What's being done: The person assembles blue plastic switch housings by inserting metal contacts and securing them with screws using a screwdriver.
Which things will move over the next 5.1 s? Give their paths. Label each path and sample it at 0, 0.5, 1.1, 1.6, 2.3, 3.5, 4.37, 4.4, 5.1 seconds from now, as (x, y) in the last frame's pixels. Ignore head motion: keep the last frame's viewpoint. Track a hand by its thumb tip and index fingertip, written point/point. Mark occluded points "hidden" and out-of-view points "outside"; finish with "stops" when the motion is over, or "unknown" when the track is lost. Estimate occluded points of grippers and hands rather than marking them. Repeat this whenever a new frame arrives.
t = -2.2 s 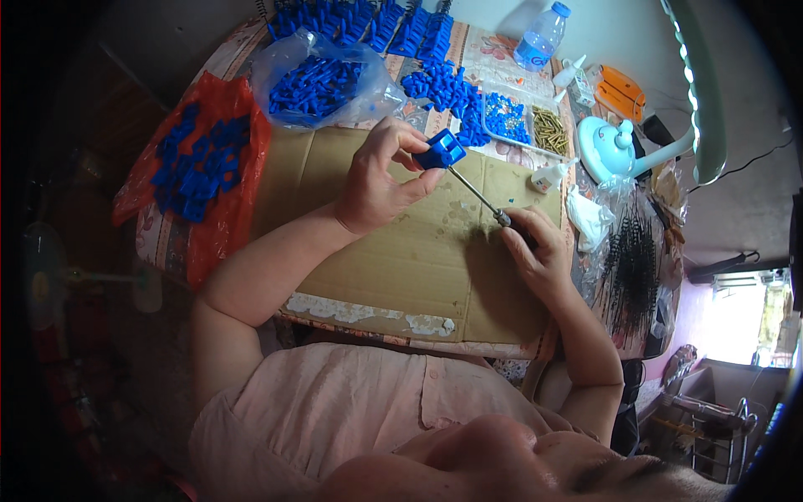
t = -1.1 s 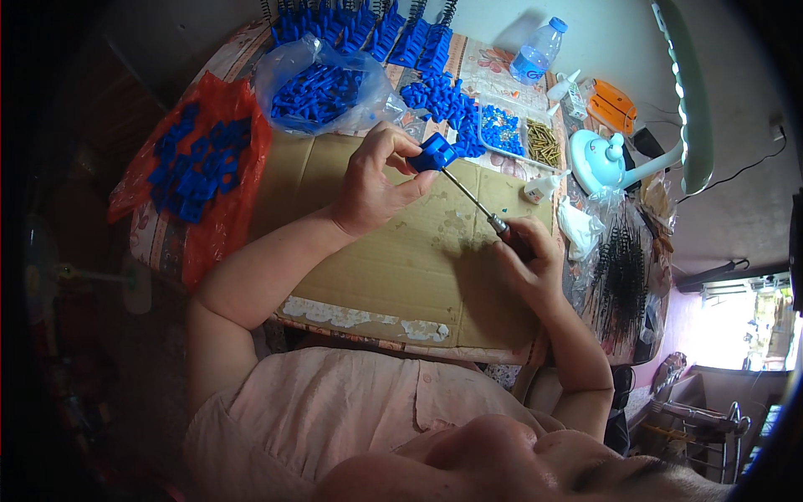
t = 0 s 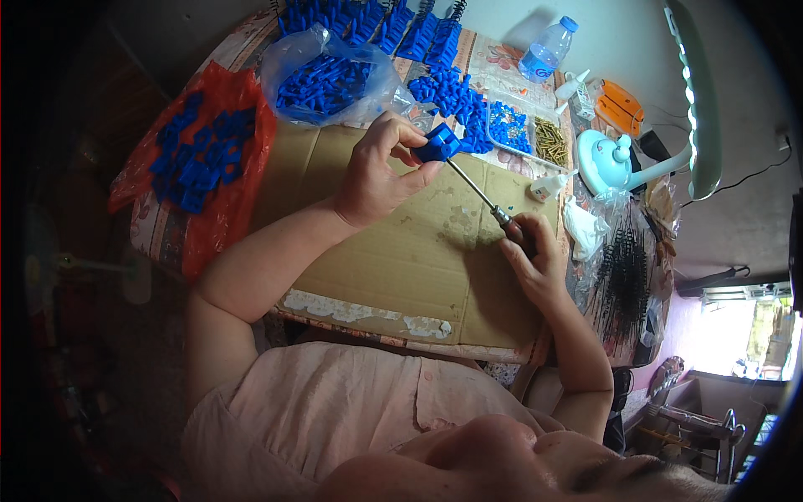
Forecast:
left hand: (432, 168)/(423, 144) (433, 167)/(421, 142) (433, 163)/(416, 140) (433, 162)/(417, 137) (435, 168)/(424, 146) (432, 161)/(424, 141) (427, 157)/(428, 146) (427, 157)/(428, 146) (431, 156)/(442, 128)
right hand: (503, 243)/(515, 219) (507, 242)/(521, 217) (507, 240)/(516, 219) (513, 238)/(516, 213) (505, 239)/(512, 220) (516, 232)/(516, 210) (512, 240)/(522, 211) (512, 240)/(522, 211) (520, 233)/(526, 211)

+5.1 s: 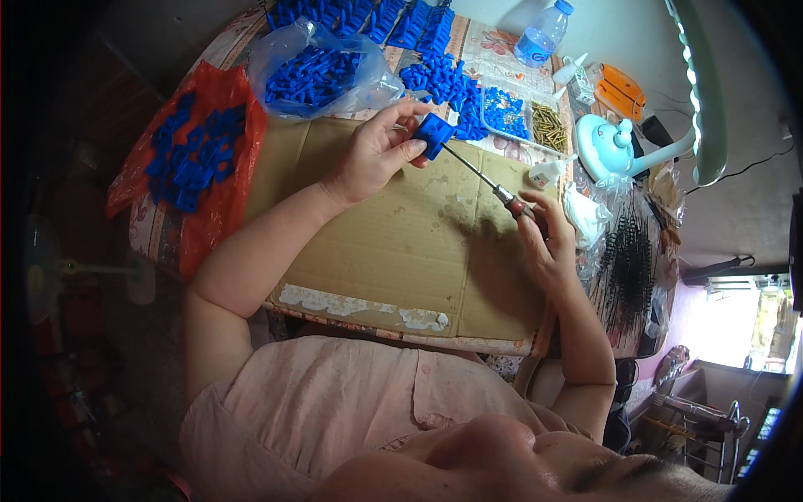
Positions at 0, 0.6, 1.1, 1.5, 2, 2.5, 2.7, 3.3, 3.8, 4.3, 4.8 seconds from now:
blue plastic switch housing: (432, 136) (434, 143) (434, 150) (433, 152) (433, 153) (436, 153) (436, 152) (434, 144) (454, 192) (455, 206) (456, 207)
screwdriver with red-brown handle: (501, 193) (504, 191) (504, 200) (503, 202) (505, 205) (506, 203) (506, 204) (537, 222) (529, 215) stops
left hand: (424, 144)/(434, 115) (424, 148)/(436, 129) (424, 152)/(437, 137) (426, 153)/(436, 143) (425, 154)/(435, 143) (427, 155)/(436, 143) (428, 155)/(438, 144) (426, 142)/(435, 132) (448, 193)/(462, 178) (447, 217)/(463, 193) (449, 220)/(464, 197)
right hand: (519, 222)/(524, 198) (521, 220)/(531, 198) (519, 226)/(527, 203) (520, 229)/(520, 212) (523, 225)/(517, 217) (530, 219)/(517, 215) (529, 216)/(517, 213) (544, 247)/(556, 236) (501, 225)/(512, 205) (466, 228)/(474, 211) (469, 227)/(477, 210)

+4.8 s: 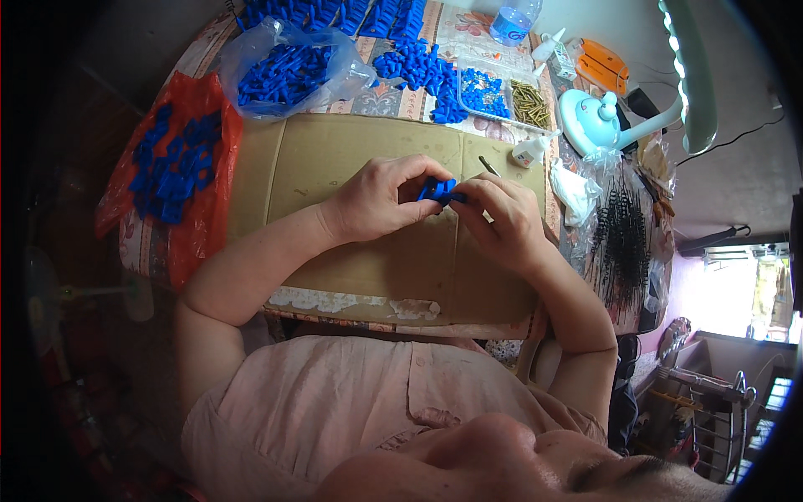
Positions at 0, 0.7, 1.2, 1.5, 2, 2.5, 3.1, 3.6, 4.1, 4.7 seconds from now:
blue plastic switch housing: (438, 192) (437, 191) (440, 182) (439, 186) (432, 177) (436, 193) (436, 192) (438, 192) (436, 194) (435, 179)
left hand: (432, 206)/(446, 182) (428, 202)/(440, 181) (434, 193)/(447, 158) (430, 195)/(448, 160) (429, 189)/(436, 155) (429, 209)/(435, 182) (427, 206)/(438, 178) (433, 206)/(440, 179) (431, 209)/(445, 182) (431, 188)/(443, 157)
right hand: (452, 211)/(459, 193) (445, 217)/(450, 203) (464, 193)/(474, 178) (454, 199)/(455, 172) (458, 194)/(461, 168) (449, 212)/(456, 197) (449, 210)/(457, 196) (448, 217)/(456, 203) (445, 218)/(452, 205) (459, 197)/(461, 180)

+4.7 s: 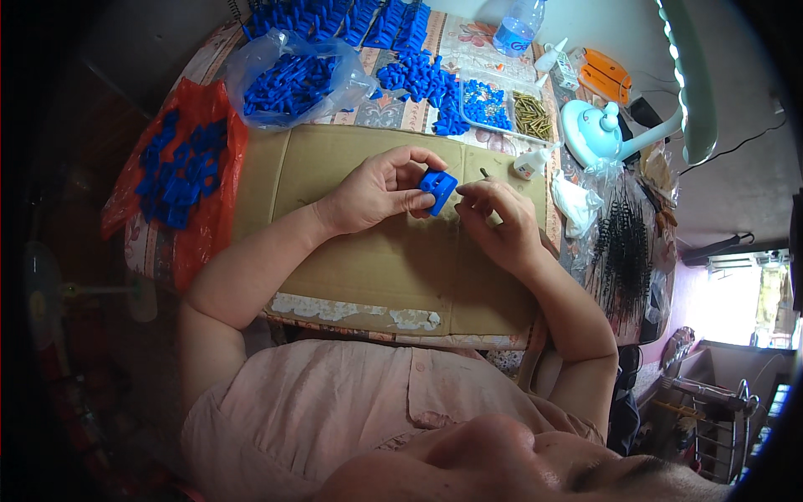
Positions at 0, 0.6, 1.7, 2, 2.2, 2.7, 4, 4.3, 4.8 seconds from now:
blue plastic switch housing: (437, 191) (422, 174) (428, 166) (423, 161) (427, 162) (426, 162) (429, 172) stops
screwdriver with red-brown handle: (516, 207) (516, 207) (516, 207) (516, 207) (518, 212) (509, 201) (501, 215) stops
left hand: (433, 199)/(445, 169) (422, 176)/(428, 162) (419, 164)/(432, 151) (418, 166)/(427, 140) (420, 165)/(431, 139) (419, 165)/(432, 141) (424, 174)/(436, 155) stops
right hand: (461, 209)/(462, 192) (454, 217)/(456, 202) (452, 221)/(455, 210) (495, 217)/(505, 204) (524, 232)/(536, 222) (513, 214)/(513, 199) (499, 231)/(503, 217) (495, 234)/(488, 224) (498, 228)/(492, 205)

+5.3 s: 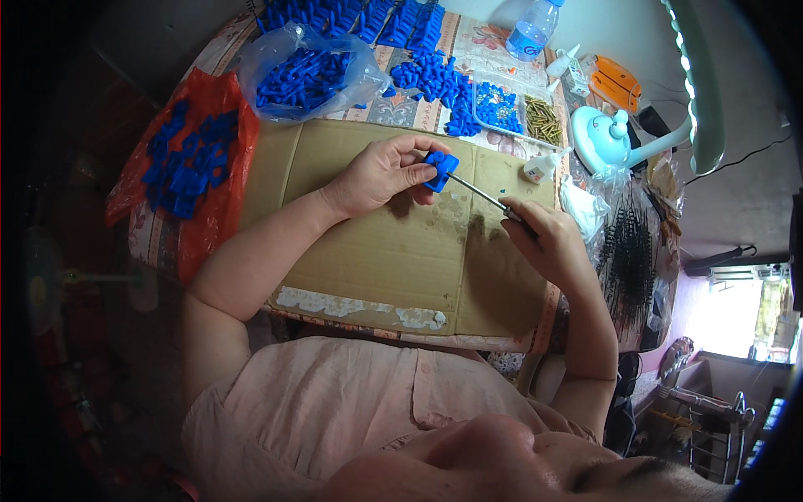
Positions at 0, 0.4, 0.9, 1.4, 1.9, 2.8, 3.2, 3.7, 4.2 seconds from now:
blue plastic switch housing: (439, 171) (423, 137) (453, 186) (460, 213) (460, 214) (460, 211) (446, 179) (447, 172) (438, 155)
screwdriver with red-brown handle: (508, 211) (515, 209) (516, 204) (527, 194) (527, 194) (527, 194) (527, 194) (529, 193) (522, 203)
left hand: (435, 172)/(448, 156) (422, 148)/(436, 130) (449, 195)/(460, 162) (453, 229)/(468, 199) (449, 227)/(465, 198) (450, 223)/(465, 193) (440, 189)/(451, 160) (441, 179)/(452, 151) (431, 160)/(445, 138)
right hand: (509, 224)/(505, 202) (515, 223)/(514, 204) (524, 216)/(534, 206) (473, 233)/(482, 220) (472, 236)/(479, 219) (468, 242)/(472, 222) (538, 211)/(548, 205) (540, 212)/(547, 200) (529, 220)/(528, 196)

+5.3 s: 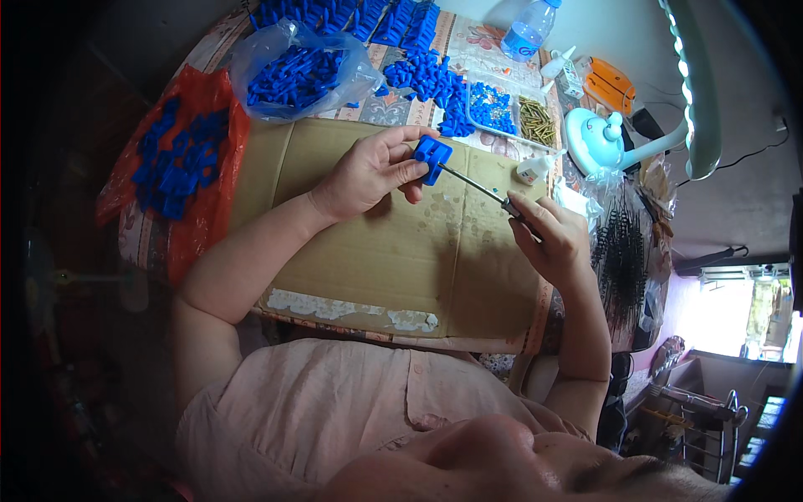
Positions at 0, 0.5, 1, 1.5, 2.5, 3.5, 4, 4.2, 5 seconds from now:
blue plastic switch housing: (432, 159) (431, 158) (430, 155) (418, 135) (445, 188) (452, 206) stops
screwdriver with red-brown handle: (508, 206) (508, 202) (505, 207) (517, 193) (529, 207) stops
left hand: (425, 167)/(438, 138) (427, 162)/(438, 137) (426, 162)/(437, 135) (413, 139)/(422, 116) (443, 200)/(446, 170) (441, 219)/(455, 188) (442, 217)/(458, 187) (442, 210)/(453, 182) (440, 212)/(448, 185)
right hand: (515, 222)/(511, 195) (515, 218)/(512, 191) (511, 220)/(502, 205) (518, 209)/(514, 194) (493, 221)/(504, 197) (465, 229)/(474, 213) (458, 237)/(462, 219) (464, 232)/(468, 209) (457, 240)/(465, 213)

